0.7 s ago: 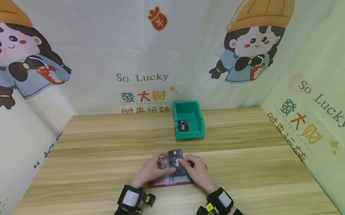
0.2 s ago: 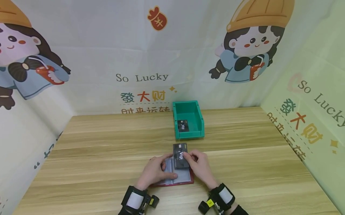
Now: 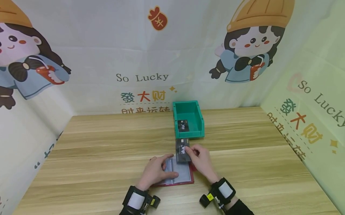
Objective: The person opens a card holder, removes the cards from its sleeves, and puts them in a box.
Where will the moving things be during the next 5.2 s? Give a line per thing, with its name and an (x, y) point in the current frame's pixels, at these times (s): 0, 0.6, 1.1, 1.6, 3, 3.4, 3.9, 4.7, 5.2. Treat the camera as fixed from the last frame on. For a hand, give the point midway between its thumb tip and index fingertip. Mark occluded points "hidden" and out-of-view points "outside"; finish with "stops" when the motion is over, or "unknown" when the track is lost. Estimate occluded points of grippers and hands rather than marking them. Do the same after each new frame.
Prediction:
black VIP card: (183, 150) (186, 131) (186, 119) (184, 118) (183, 125) stops
right hand: (182, 148) (185, 131) (184, 119) (183, 117) (182, 123) (181, 121) (181, 122) (178, 139) (175, 155)

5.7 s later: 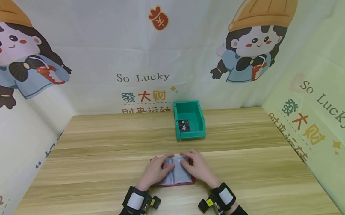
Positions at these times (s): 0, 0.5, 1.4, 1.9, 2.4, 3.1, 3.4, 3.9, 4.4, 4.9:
left hand: (170, 156) (170, 156) (169, 155) (169, 155) (164, 152) (158, 156) (168, 162) stops
right hand: (176, 154) (176, 155) (177, 153) (177, 156) (171, 159) (173, 158) (176, 156) stops

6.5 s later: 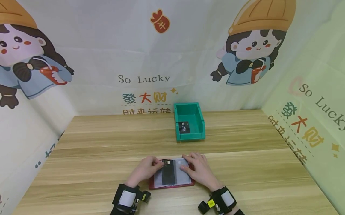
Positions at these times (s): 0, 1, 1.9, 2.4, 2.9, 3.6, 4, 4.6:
black chip card: (169, 172) (175, 166) (181, 163) (182, 161) (183, 155) (187, 138) (187, 129) (185, 117)
left hand: (159, 162) (164, 157) (171, 161) stops
right hand: (177, 157) (179, 159) (180, 161) (180, 159) (183, 153) (186, 138) (186, 130) (185, 118)

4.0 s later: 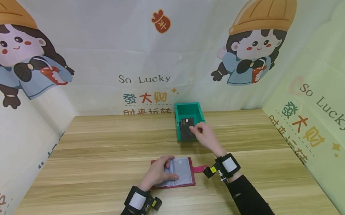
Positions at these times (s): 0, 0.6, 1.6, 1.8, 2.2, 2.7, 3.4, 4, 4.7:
black chip card: (188, 129) (186, 117) (185, 122) (184, 123) (184, 125) stops
right hand: (187, 130) (186, 118) (182, 120) (181, 122) (182, 124) (182, 123) (183, 122) (179, 126) (177, 143)

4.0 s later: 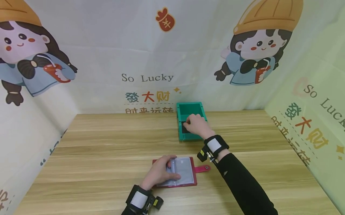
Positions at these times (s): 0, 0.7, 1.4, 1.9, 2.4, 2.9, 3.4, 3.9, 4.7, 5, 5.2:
left hand: (174, 163) (174, 162) (174, 162) (174, 162) (171, 156) (170, 151) (161, 160) (159, 157) (170, 160) stops
right hand: (182, 125) (179, 142) (179, 154) (179, 154) (180, 156) (176, 162) (177, 158) (180, 157) (179, 155) stops

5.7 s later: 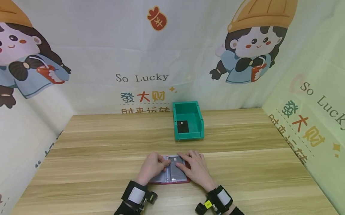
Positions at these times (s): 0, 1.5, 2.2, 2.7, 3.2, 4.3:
black chip card: (177, 169) (177, 170) (175, 169) (171, 169) (164, 167) (173, 165)
left hand: (165, 161) (166, 162) (165, 162) (161, 161) (155, 158) (161, 159)

